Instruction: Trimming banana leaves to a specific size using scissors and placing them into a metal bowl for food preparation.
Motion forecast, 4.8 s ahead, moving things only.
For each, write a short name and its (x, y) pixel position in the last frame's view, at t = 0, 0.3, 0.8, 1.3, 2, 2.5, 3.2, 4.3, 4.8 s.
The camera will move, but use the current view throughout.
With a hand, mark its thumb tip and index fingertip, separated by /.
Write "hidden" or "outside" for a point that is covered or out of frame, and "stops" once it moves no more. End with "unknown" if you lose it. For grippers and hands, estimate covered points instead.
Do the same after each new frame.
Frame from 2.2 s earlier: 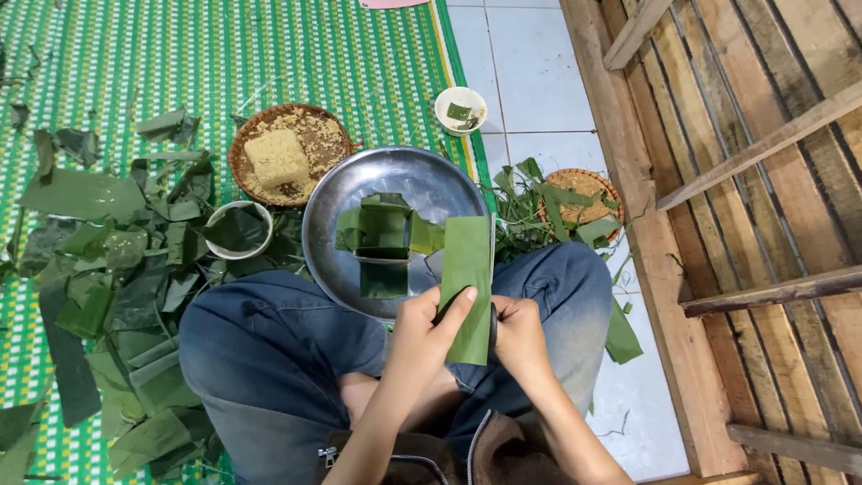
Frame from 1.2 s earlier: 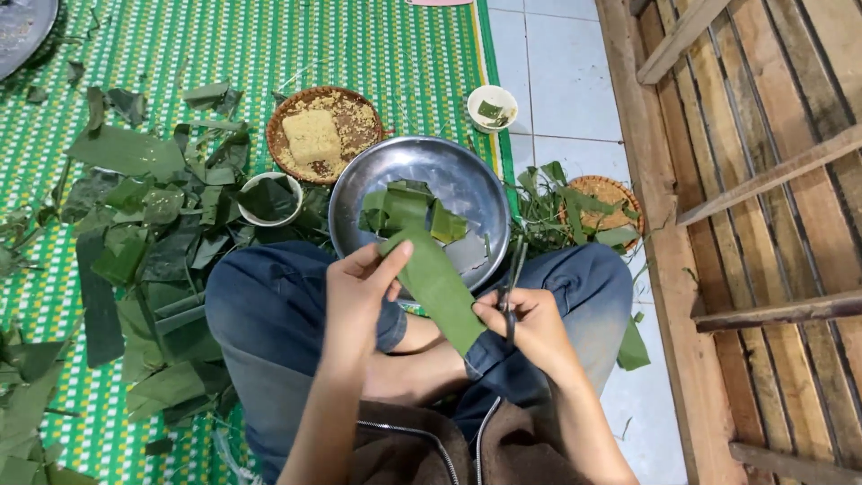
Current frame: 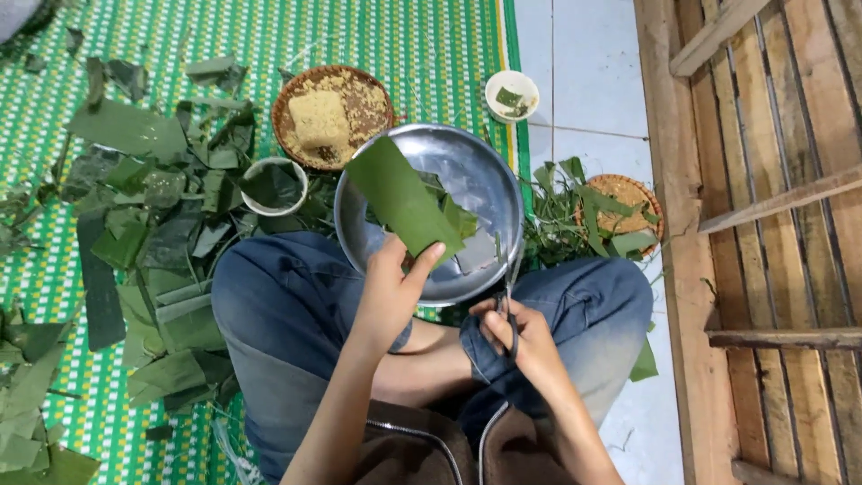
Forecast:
rectangular banana leaf strip: (403, 201) (426, 220) (400, 199) (404, 210) (402, 213) (405, 209) (428, 215) (441, 231) (442, 230)
black-handled scissors: (509, 296) (533, 281) (462, 316) (463, 312) (463, 314) (465, 314) (474, 308) stops
left hand: (438, 249)/(436, 240) (438, 271)/(434, 259) (427, 254)/(429, 241) (432, 267)/(436, 258) (431, 272)/(435, 261) (433, 270)/(437, 261) (443, 272)/(444, 281) (454, 277)/(452, 273) (452, 275)/(452, 266)
right hand: (487, 313)/(477, 316) (516, 290)/(507, 330) (443, 342)/(455, 347) (449, 342)/(459, 362) (447, 339)/(461, 366) (448, 334)/(466, 368) (453, 321)/(464, 351) stops

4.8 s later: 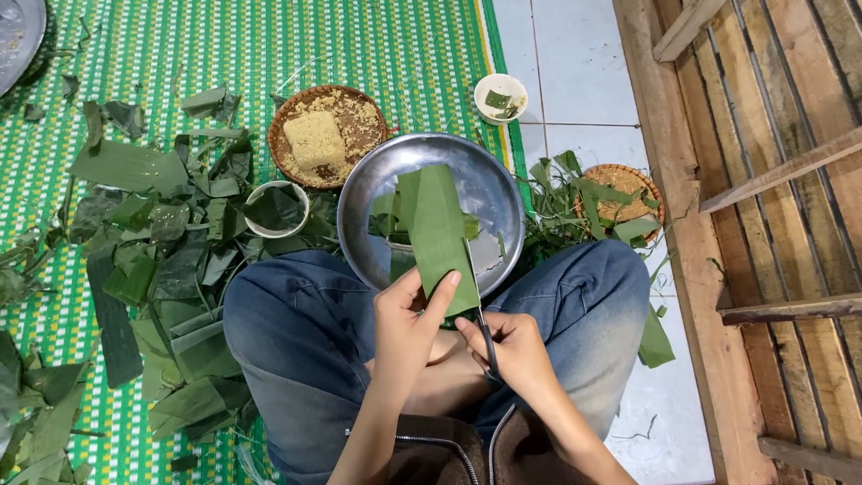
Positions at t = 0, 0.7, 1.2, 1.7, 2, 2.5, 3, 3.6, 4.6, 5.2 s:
rectangular banana leaf strip: (438, 238) (457, 245) (466, 253) (477, 260) (482, 266) (489, 273) (497, 281) (487, 280) (434, 293) (385, 288)
black-handled scissors: (481, 315) (489, 315) (493, 317) (501, 308) (506, 306) (513, 308) (519, 306) (638, 233) (559, 268) (481, 317)
left hand: (453, 284)/(452, 274) (468, 292)/(468, 284) (474, 297)/(475, 294) (480, 306)/(479, 303) (485, 311)/(486, 306) (490, 316)/(496, 315) (493, 327)/(499, 309) (480, 325)/(481, 317) (496, 272)/(486, 277) (438, 261)/(416, 255)
right hand: (462, 326)/(475, 356) (470, 323)/(476, 352) (476, 328)/(478, 345) (480, 320)/(478, 333) (487, 313)/(477, 326) (481, 306)/(491, 327) (500, 311)/(494, 298) (645, 221)/(589, 225) (506, 272)/(514, 265) (462, 343)/(481, 363)

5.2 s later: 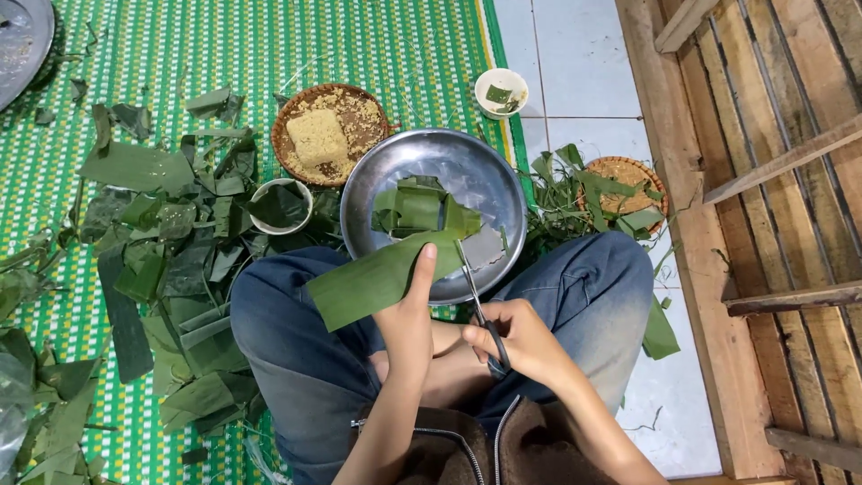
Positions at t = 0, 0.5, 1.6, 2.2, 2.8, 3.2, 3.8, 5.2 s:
rectangular banana leaf strip: (382, 279) (390, 279) (401, 276) (419, 276) (422, 272) (469, 326) (467, 315) (394, 268)
black-handled scissors: (478, 307) (481, 304) (483, 299) (492, 291) (552, 279) (547, 262) (572, 264) (479, 299)
left hand: (434, 252)/(412, 247) (443, 254)/(411, 240) (449, 254)/(411, 238) (472, 262)/(437, 244) (475, 267)/(463, 256) (476, 339)/(470, 354) (433, 345)/(426, 337) (445, 256)/(412, 236)
right hand: (460, 333)/(479, 353) (461, 326)/(476, 347) (460, 317)/(478, 345) (469, 307)/(481, 334) (524, 279)/(510, 313) (507, 287)/(495, 265) (518, 290)/(522, 289) (460, 317)/(471, 341)

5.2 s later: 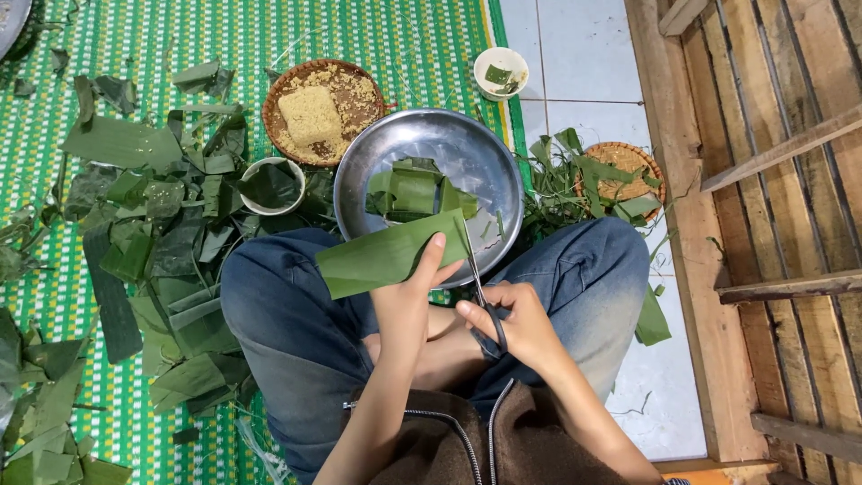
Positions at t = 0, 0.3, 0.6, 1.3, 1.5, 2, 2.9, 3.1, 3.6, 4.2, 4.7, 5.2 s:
rectangular banana leaf strip: (392, 255) (392, 256) (391, 256) (393, 253) (401, 253) (428, 249) (509, 219) (508, 220) (398, 266) (373, 271) (379, 270) (380, 271)
black-handled scissors: (480, 288) (479, 289) (479, 288) (480, 284) (483, 280) (501, 268) (576, 243) (573, 242) (581, 200) (559, 195) hidden hidden
left hand: (446, 243)/(411, 222) (444, 244)/(412, 222) (444, 244)/(410, 222) (444, 242)/(413, 220) (453, 243)/(421, 220) (482, 242)/(451, 223) (556, 229)/(530, 205) (556, 230)/(528, 207) (420, 251)/(440, 271) (391, 263)/(400, 243) (397, 264)/(407, 243) (398, 267)/(410, 247)
right hand: (459, 306)/(470, 330) (460, 306)/(471, 330) (459, 305)/(474, 331) (459, 301)/(475, 332) (460, 297)/(476, 328) (481, 284)/(488, 311) (552, 251)/(553, 280) (549, 251)/(548, 278) (553, 218)/(574, 204) (551, 199)/(562, 201) (480, 227)/(503, 221) (490, 229)/(495, 227)

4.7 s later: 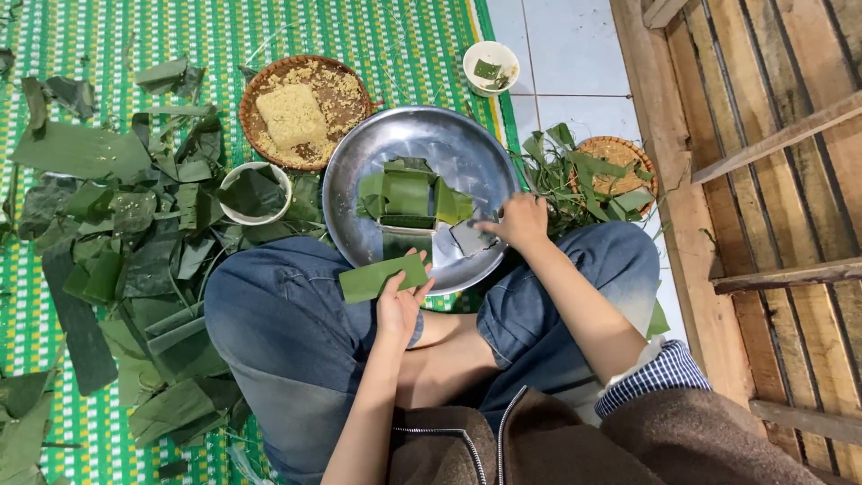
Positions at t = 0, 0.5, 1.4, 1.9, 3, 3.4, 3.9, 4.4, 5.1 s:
rectangular banana leaf strip: (384, 279) (385, 279) (484, 268) (425, 250) (398, 241) (394, 243) (375, 246) (399, 229) (450, 233)
small grey wiping cloth: (470, 237) (473, 236) (477, 232) (478, 216) (459, 229) (488, 206) (497, 208) (497, 208) (510, 180)
square mold lined with banana leaves: (408, 197) (408, 197) (408, 197) (408, 197) (408, 197) (408, 197) (411, 199) (400, 171) (395, 179)
left hand: (403, 271)/(410, 249) (404, 274)/(414, 253) (481, 273)/(483, 254) (440, 254)/(454, 234) (414, 253)/(412, 252) (411, 258)/(417, 258) (393, 252)/(398, 251) (411, 244)/(408, 241) (449, 261)/(445, 249)
right hand: (482, 228)/(503, 221) (488, 228)/(493, 227) (485, 229)/(494, 215) (499, 190)/(497, 182) (457, 251)/(462, 246) (457, 221)/(462, 221) (448, 219)/(457, 197) (457, 194)/(452, 173) (504, 185)/(512, 176)

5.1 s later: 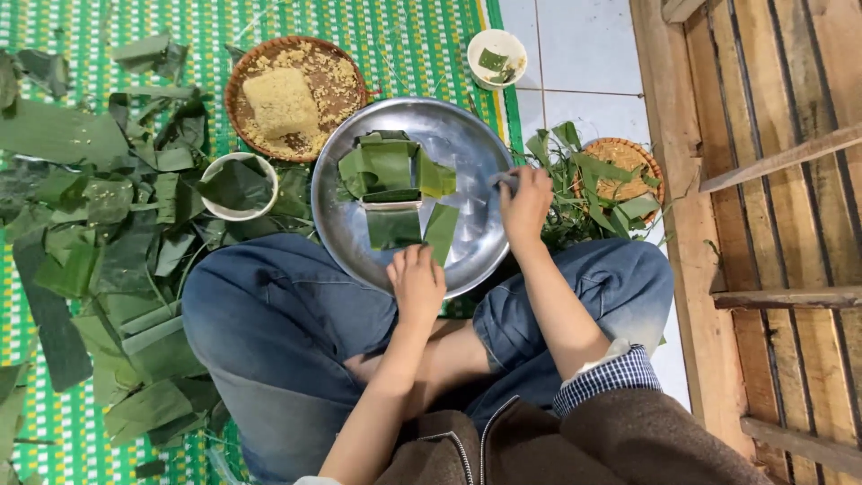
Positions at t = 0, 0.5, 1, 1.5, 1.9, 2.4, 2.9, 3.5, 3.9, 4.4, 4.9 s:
rectangular banana leaf strip: (439, 234) (452, 230) (454, 219) (439, 261) (439, 261) (450, 246) (444, 229) (452, 233) (454, 223) (453, 234) (456, 227)
small grey wiping cloth: (505, 182) (439, 245) (444, 228) (453, 217) (451, 222) (458, 213) (449, 224) (483, 175) (452, 239) (457, 211) (480, 174)
left hand: (437, 263)/(433, 250) (457, 286)/(442, 267) (456, 285)/(443, 260) (481, 307)/(482, 260) outside/(760, 480) (476, 291)/(451, 268) (475, 295)/(444, 266) (462, 296)/(449, 262) (446, 287)/(448, 258) stops
right hand: (500, 186)/(508, 177) (444, 271)/(435, 244) (442, 257)/(439, 230) (451, 229)/(456, 225) (464, 237)/(466, 231) (462, 223)/(455, 208) (450, 237)/(445, 217) (478, 197)/(479, 170) (451, 252)/(451, 246) (462, 219)/(459, 217) (490, 179)/(482, 172)

